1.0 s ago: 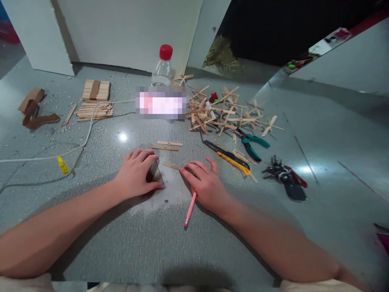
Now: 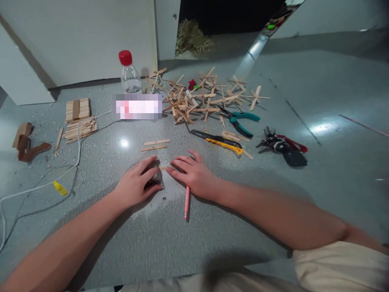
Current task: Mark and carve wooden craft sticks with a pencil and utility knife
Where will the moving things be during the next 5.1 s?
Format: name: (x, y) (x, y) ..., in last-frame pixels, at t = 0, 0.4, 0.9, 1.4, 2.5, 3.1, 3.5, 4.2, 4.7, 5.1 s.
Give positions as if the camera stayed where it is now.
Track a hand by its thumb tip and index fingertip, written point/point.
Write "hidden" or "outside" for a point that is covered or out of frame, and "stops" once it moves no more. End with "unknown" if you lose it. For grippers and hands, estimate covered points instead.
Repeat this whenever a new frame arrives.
pink pencil: (187, 200) (187, 200) (187, 200) (187, 200) (216, 189) stops
clear triangular ruler: (157, 177) (158, 174) (159, 176) (162, 180) (165, 183) (164, 179) stops
left hand: (161, 186)/(160, 171) (159, 182)/(161, 172) (160, 183)/(161, 174) (164, 189)/(164, 179) (167, 193)/(166, 182) (165, 188)/(166, 178) (164, 186)/(167, 177) stops
right hand: (177, 174)/(168, 171) (178, 174)/(167, 169) (177, 178)/(165, 175) (178, 179)/(169, 179) (181, 181)/(175, 181) stops

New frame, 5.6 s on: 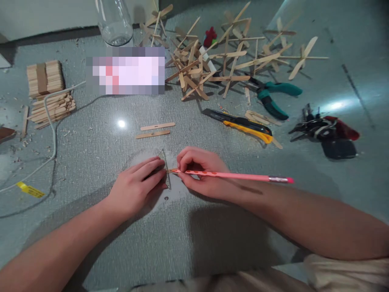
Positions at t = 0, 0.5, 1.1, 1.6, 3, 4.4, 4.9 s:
pink pencil: (231, 176) (226, 183) stops
right hand: (178, 174)/(184, 176) (179, 176)/(184, 178) (180, 175)/(190, 177) (182, 175)/(190, 180) (182, 176)/(192, 182) (182, 174)/(191, 178) (182, 173)/(191, 178)

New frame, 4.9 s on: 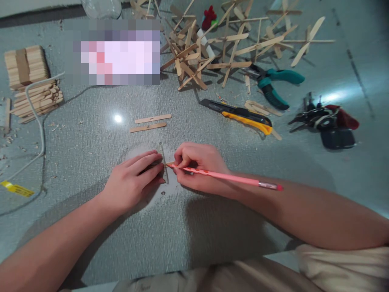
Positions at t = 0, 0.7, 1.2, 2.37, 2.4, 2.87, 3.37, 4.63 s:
pink pencil: (223, 176) (223, 176) (222, 176) (223, 171) (225, 170) (214, 171) (169, 133) (176, 137)
left hand: (161, 179)/(163, 169) (161, 177)/(163, 168) (161, 178)/(163, 169) (146, 164)/(141, 166) (148, 166)/(144, 166) (146, 167)/(151, 165) (148, 168)/(152, 166) (151, 168)/(154, 165)
right hand: (178, 168)/(187, 172) (179, 170)/(188, 174) (178, 169)/(189, 174) (176, 161)/(185, 161) (177, 158)/(186, 160) (185, 142)/(183, 143) (191, 128)/(183, 128) unknown

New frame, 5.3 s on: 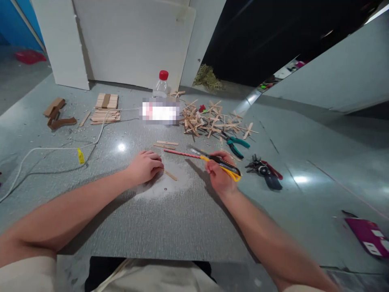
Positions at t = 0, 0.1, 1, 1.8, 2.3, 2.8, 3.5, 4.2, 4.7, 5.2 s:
yellow and black utility knife: (219, 162) (212, 169) (214, 171) (202, 176) (203, 176) (209, 165) (201, 170) (205, 169) (200, 172) (200, 173)
right hand: (208, 163)/(209, 157) (201, 165)/(204, 163) (202, 165)/(198, 165) (188, 176)/(187, 171) (189, 175)/(186, 170) (195, 165)/(193, 163) (176, 169)/(178, 167) (178, 169)/(177, 169) (177, 171)/(174, 170) (177, 171)/(174, 171)

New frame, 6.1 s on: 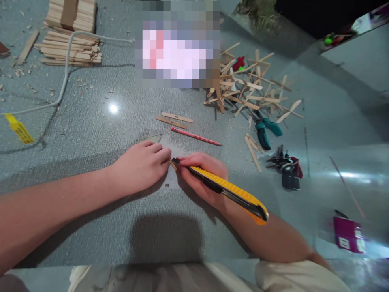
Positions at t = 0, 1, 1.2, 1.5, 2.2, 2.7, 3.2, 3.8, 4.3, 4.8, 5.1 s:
yellow and black utility knife: (223, 188) (216, 198) (216, 200) (217, 204) (222, 190) (218, 195) (218, 202) (226, 197) (225, 190) (223, 191) (222, 192)
left hand: (166, 163)/(162, 163) (161, 173)/(159, 169) (163, 174)/(160, 169) (166, 177)/(160, 169) (166, 180)/(163, 165) (166, 181)/(162, 167) (169, 177)/(164, 166) (167, 170)/(161, 169) (166, 153)/(164, 159) (170, 154)/(170, 160) (169, 154)/(170, 162)
right hand: (180, 169)/(179, 169) (179, 170)/(179, 175) (179, 171)/(180, 176) (180, 173)/(181, 177) (181, 170)/(181, 171) (179, 170)/(179, 173) (180, 171)/(179, 177) (185, 172)/(185, 172) (183, 169)/(183, 170) stops

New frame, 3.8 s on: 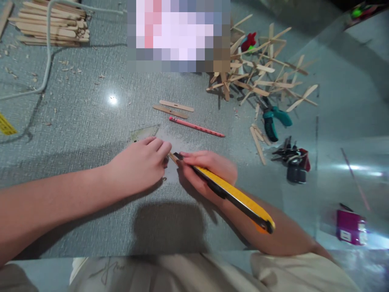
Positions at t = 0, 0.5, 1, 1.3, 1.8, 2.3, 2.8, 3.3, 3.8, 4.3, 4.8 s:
yellow and black utility knife: (226, 191) (225, 184) (223, 185) (222, 187) (217, 192) (213, 195) (210, 198) (208, 198) (205, 205) (205, 213) (217, 212)
wooden craft stick: (173, 157) (171, 157) (172, 157) (172, 157) (172, 156) (173, 155) (173, 156) (172, 156) (175, 154) (176, 158) (175, 150)
left hand: (164, 163)/(158, 162) (163, 146)/(161, 152) (168, 146)/(167, 153) (166, 146)/(168, 155) (166, 147)/(167, 156) (163, 149)/(165, 154) (163, 149)/(164, 154) (166, 149)/(164, 154) (166, 150)/(164, 153) (161, 156)/(161, 160) (162, 147)/(160, 151)

